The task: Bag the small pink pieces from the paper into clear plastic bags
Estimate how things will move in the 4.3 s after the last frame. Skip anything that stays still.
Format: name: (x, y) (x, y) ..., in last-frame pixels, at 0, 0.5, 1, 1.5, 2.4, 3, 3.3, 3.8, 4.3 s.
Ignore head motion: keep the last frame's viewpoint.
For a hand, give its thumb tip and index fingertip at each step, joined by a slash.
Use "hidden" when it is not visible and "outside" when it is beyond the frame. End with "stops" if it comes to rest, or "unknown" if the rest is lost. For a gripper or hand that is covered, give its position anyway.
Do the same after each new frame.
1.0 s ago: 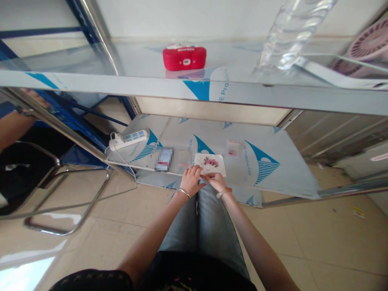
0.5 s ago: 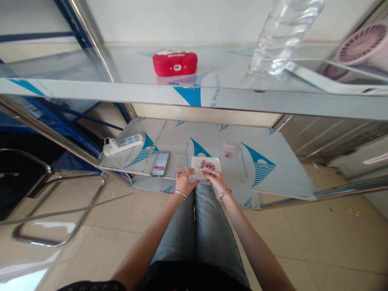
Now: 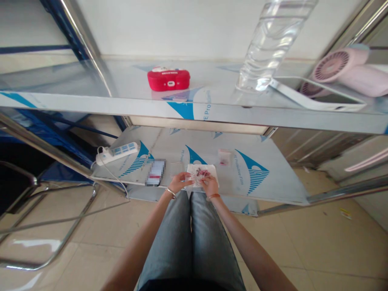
right hand: (201, 180)/(200, 180) (200, 182)/(200, 181) (200, 172)/(200, 172) unknown

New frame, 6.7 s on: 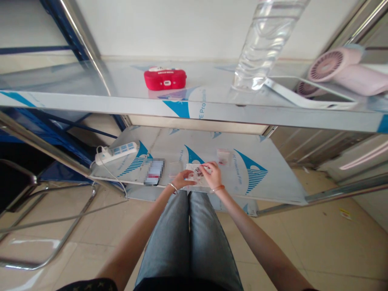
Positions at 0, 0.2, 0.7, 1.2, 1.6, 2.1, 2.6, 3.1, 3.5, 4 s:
small clear plastic bag: (193, 179) (194, 179) (192, 179) (194, 180) (195, 180) (194, 184) (196, 180) (198, 183) (200, 186) (201, 191)
left hand: (195, 184)/(194, 174) (197, 183)/(196, 173) (195, 183)/(192, 174) (196, 185)/(194, 175) (197, 181)/(193, 174) (197, 178)/(191, 177) (196, 176)/(192, 177) (196, 177)/(195, 179) (199, 180)/(199, 182) (200, 184)/(202, 186)
right hand: (201, 167)/(201, 168) (199, 169)/(199, 169) (206, 178)/(207, 178) (200, 173)/(200, 171) (199, 179)/(197, 169) (197, 180)/(196, 177) (203, 175)/(202, 175) (203, 177)/(202, 177) (203, 180)/(201, 180) (202, 185)/(201, 186)

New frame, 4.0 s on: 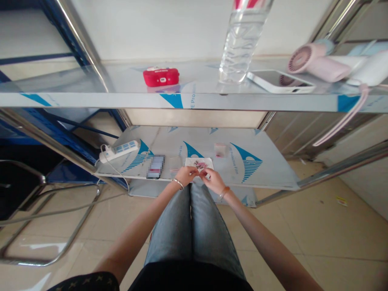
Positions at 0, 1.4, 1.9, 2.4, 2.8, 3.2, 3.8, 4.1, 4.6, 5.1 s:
small clear plastic bag: (199, 178) (215, 171) (221, 164) (221, 156) (221, 154) stops
small clear plastic bag: hidden hidden hidden hidden hidden (175, 162) (183, 173) (184, 175) (192, 178) (195, 177)
right hand: (200, 174)/(200, 175) (220, 167)/(223, 172) (223, 165)/(224, 162) (223, 155)/(224, 156) (222, 155)/(228, 151) (207, 161)/(210, 156) (188, 168)/(185, 171) (188, 171)/(188, 174) (191, 172)/(194, 176) (194, 171)/(197, 179)

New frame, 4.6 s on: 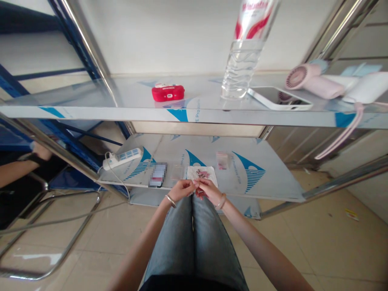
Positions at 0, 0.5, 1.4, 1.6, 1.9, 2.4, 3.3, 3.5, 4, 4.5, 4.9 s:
small clear plastic bag: (195, 188) (198, 187) (203, 180) (203, 184) (202, 184) (201, 188) (194, 178) stops
left hand: (198, 184)/(192, 193) (197, 184)/(196, 193) (201, 183)/(201, 185) (202, 185)/(202, 188) (200, 186)/(202, 179) (203, 196)/(204, 182) (193, 181)/(190, 173) (194, 181)/(192, 174) (198, 180)/(197, 172) (194, 179)/(194, 171) (197, 182)/(195, 174)
right hand: (194, 182)/(197, 187) (197, 181)/(200, 189) (208, 183)/(202, 182) (203, 185)/(201, 180) (201, 190)/(201, 182) (202, 189)/(200, 187) (206, 178)/(207, 179) (207, 175)/(208, 176) (200, 167)/(199, 167) (200, 182)/(200, 182) (200, 168)/(201, 170)

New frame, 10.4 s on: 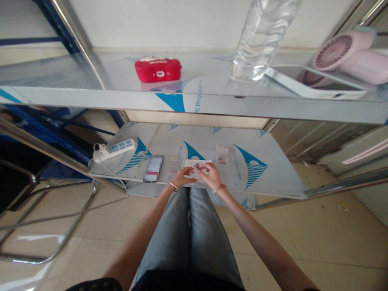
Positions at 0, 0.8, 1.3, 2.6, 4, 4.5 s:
small clear plastic bag: (193, 176) (195, 183) (199, 181) (201, 181) (205, 186) (220, 173)
left hand: (197, 181)/(195, 171) (200, 181)/(193, 176) (196, 175)/(192, 176) (201, 177)/(200, 179) (204, 183)/(205, 184) unknown
right hand: (198, 170)/(199, 168) (199, 182)/(197, 176) (207, 177)/(207, 177) (205, 177)/(205, 178) (208, 183)/(206, 186) (224, 168)/(221, 169)

